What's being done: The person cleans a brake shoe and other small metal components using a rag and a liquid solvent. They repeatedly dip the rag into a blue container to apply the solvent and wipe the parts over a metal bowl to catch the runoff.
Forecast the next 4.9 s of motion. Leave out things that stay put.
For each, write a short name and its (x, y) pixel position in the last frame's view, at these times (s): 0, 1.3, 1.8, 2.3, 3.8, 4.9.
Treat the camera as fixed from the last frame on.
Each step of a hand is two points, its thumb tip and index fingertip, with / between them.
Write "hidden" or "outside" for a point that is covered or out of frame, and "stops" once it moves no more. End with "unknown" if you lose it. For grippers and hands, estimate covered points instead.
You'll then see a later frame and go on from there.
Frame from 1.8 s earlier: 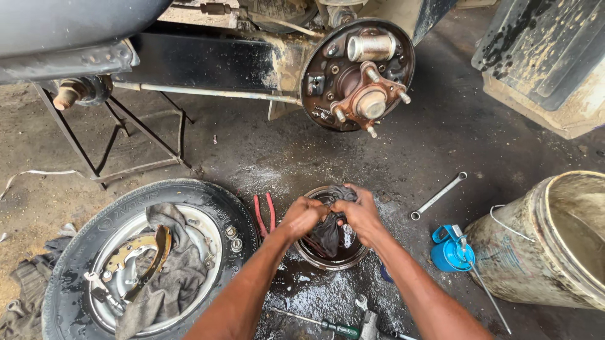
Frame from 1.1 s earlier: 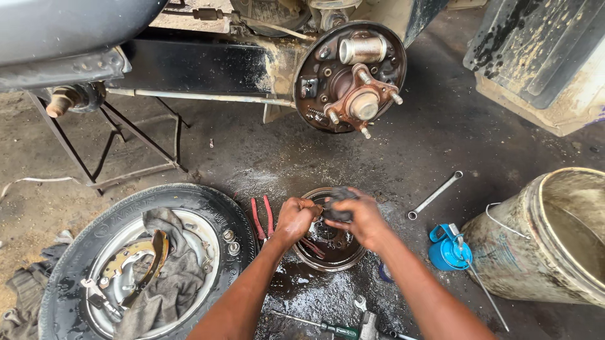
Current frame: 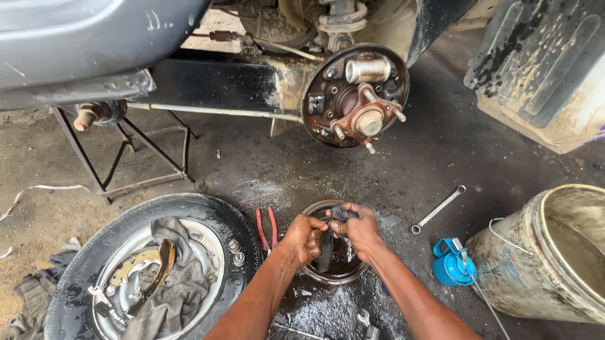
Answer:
dark grey rag: (330, 236) (325, 238) (353, 240) (344, 222) (327, 249) (319, 251)
bunch of small metal brake pins and springs: (323, 225) hidden (297, 226) (305, 220) hidden hidden
left hand: (322, 223)/(317, 227) (309, 218)/(303, 235) (308, 227)/(302, 238) (315, 222)/(304, 232) (308, 219)/(300, 235) (308, 215)/(305, 230)
right hand: (335, 223)/(332, 212) (324, 240)/(324, 237) (352, 252)/(352, 227) (333, 209)/(333, 197) (319, 219)/(317, 216) (319, 217)/(311, 208)

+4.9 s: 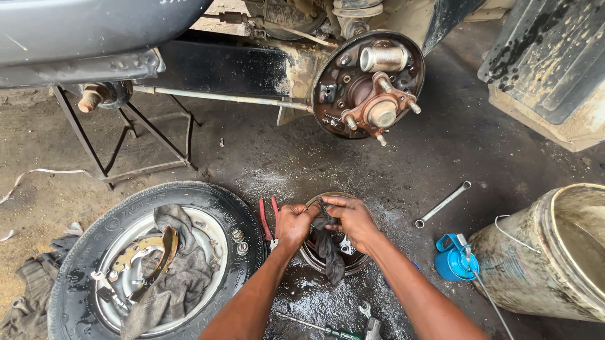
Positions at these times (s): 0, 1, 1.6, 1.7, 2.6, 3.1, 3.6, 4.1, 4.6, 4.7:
dark grey rag: (327, 244) (329, 237) (326, 245) (328, 247) (326, 248) (329, 258) (331, 258) (335, 239) (326, 245) (327, 242)
bunch of small metal brake pins and springs: hidden hidden (309, 213) (306, 213) (303, 219) (308, 220) (312, 210) (311, 212) (312, 205) (314, 199)
left hand: (316, 207)/(312, 223) (330, 209)/(323, 215) (299, 190)/(303, 190) (296, 191)/(300, 196) (313, 209)/(311, 213) (307, 213)/(316, 214) (305, 199)/(309, 205) (312, 207)/(302, 221) (316, 203)/(313, 209) (318, 201)/(309, 210)
right hand: (328, 210)/(319, 201) (339, 203)/(332, 194) (311, 227)/(311, 205) (311, 226)/(311, 206) (317, 221)/(317, 210) (321, 217)/(327, 218) (326, 223)/(330, 221) (334, 197)/(335, 197) (324, 205)/(321, 201) (327, 197)/(321, 200)

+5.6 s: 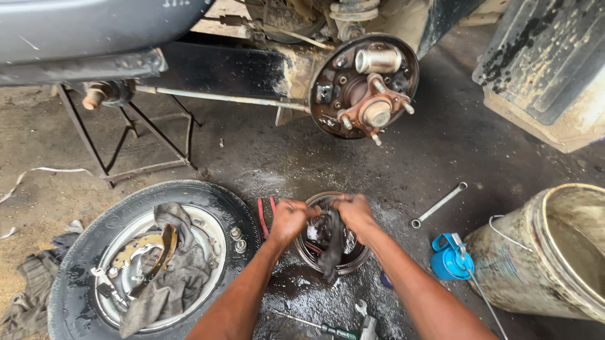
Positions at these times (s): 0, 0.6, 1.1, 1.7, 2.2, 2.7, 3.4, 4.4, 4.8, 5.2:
dark grey rag: (332, 241) (315, 244) (333, 256) (336, 253) (324, 235) (326, 243) (327, 242) (323, 236) (330, 244) (326, 237)
bunch of small metal brake pins and springs: (299, 207) (291, 213) (283, 233) (295, 217) (303, 205) (311, 208) (304, 205) (307, 201) (321, 207) (302, 206)
left hand: (320, 209)/(310, 222) (271, 195)/(281, 203) (281, 186)/(285, 213) (302, 217)/(303, 219) (313, 207)/(315, 211) (320, 213)/(324, 212) (319, 204)/(317, 203) (311, 208)/(312, 206) (322, 220)/(325, 209) (310, 205)/(309, 208)
right hand: (335, 205)/(330, 206) (319, 216)/(312, 208) (335, 234)/(343, 230) (321, 227)/(322, 219) (328, 208)/(324, 191) (324, 211)/(319, 204) (326, 205)/(325, 198) (321, 206)/(317, 198) (330, 209)/(332, 203) (329, 204)/(329, 198)

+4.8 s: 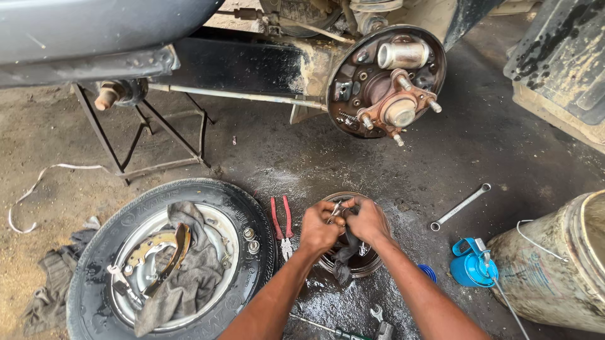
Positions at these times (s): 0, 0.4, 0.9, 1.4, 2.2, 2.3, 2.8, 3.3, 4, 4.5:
dark grey rag: (345, 250) (341, 243) (347, 251) (350, 254) (334, 248) (333, 248) (346, 250) (333, 244) (328, 245) (337, 250)
bunch of small metal brake pins and springs: (335, 212) (315, 210) hidden hidden (313, 207) (315, 210) (341, 205) (317, 211) (305, 206) (311, 209)
left hand: (337, 226)/(339, 214) (324, 209)/(322, 212) (300, 295)/(299, 275) (297, 287)/(300, 275) (321, 212)/(323, 212) (322, 216)/(324, 218) (341, 213)/(346, 209) (317, 215)/(322, 215) (314, 215)/(317, 213) (312, 221)/(313, 220)
right hand: (345, 214)/(346, 207) (344, 209)/(343, 201) (350, 231)/(351, 223) (353, 234)/(353, 225) (338, 210)/(336, 203) (330, 215)/(326, 212) (341, 217)/(341, 210) (328, 208)/(322, 203) (328, 208)/(321, 206) (333, 225)/(329, 223)

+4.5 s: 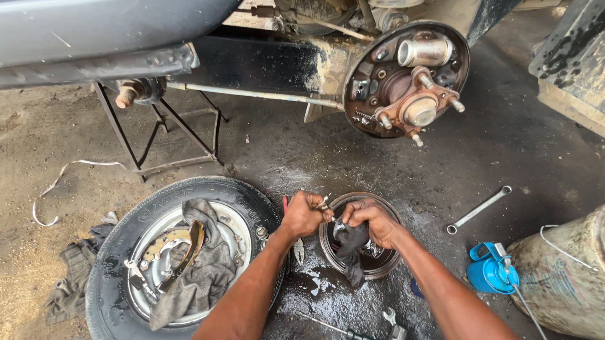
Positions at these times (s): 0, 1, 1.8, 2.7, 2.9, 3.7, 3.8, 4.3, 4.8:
small dark blue container with white label: (416, 287) (416, 287) (404, 312) (249, 261) (308, 261) (334, 274) (329, 274) (332, 277) (411, 234)
bunch of small metal brake pins and springs: (325, 205) (342, 215) (318, 229) (336, 185) (335, 183) (154, 249) (149, 256) (142, 262) (133, 270)
left hand: (327, 217)/(327, 216) (342, 226)/(344, 225) (313, 201)/(330, 218) (349, 184)/(356, 196) (348, 192)/(349, 195) (155, 226)/(155, 235) (146, 236)/(147, 244) (194, 199)/(190, 199) (350, 251)/(354, 236)
right hand: (348, 222)/(343, 220) (348, 209)/(340, 201) (437, 296)/(439, 280) (346, 217)/(355, 199) (352, 213)/(365, 194) (365, 225)/(389, 216) (363, 226)/(388, 218) (381, 222)/(401, 210) (407, 223)/(421, 209)

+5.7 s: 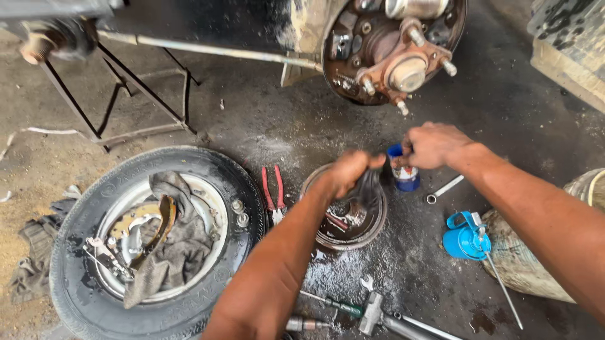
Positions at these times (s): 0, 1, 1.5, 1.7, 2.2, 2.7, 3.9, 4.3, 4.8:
dark grey rag: (367, 189) (353, 261) stops
small dark blue container with white label: (404, 169) (399, 191) (412, 205) (406, 200) (375, 174) (414, 191) (402, 175) (390, 174) (387, 172)
small metal brake clip: hidden hidden (331, 196) (344, 189) (339, 171) (335, 183) (145, 199) (114, 238) hidden
left hand: (377, 159)/(374, 171) (337, 197)/(338, 196) (334, 192)/(339, 191) (347, 188)/(351, 185) (345, 170)/(341, 170) (328, 182)/(338, 180) (155, 187)/(148, 190) (112, 234)/(112, 231) (232, 180)/(236, 177)
right hand: (391, 168)/(408, 156) (387, 189)/(406, 181) (380, 200)/(398, 185) (362, 202)/(373, 179) (355, 178)/(375, 162) (386, 191)/(406, 172) (390, 179)/(409, 168) (375, 180)/(390, 168) (382, 174)/(397, 162)

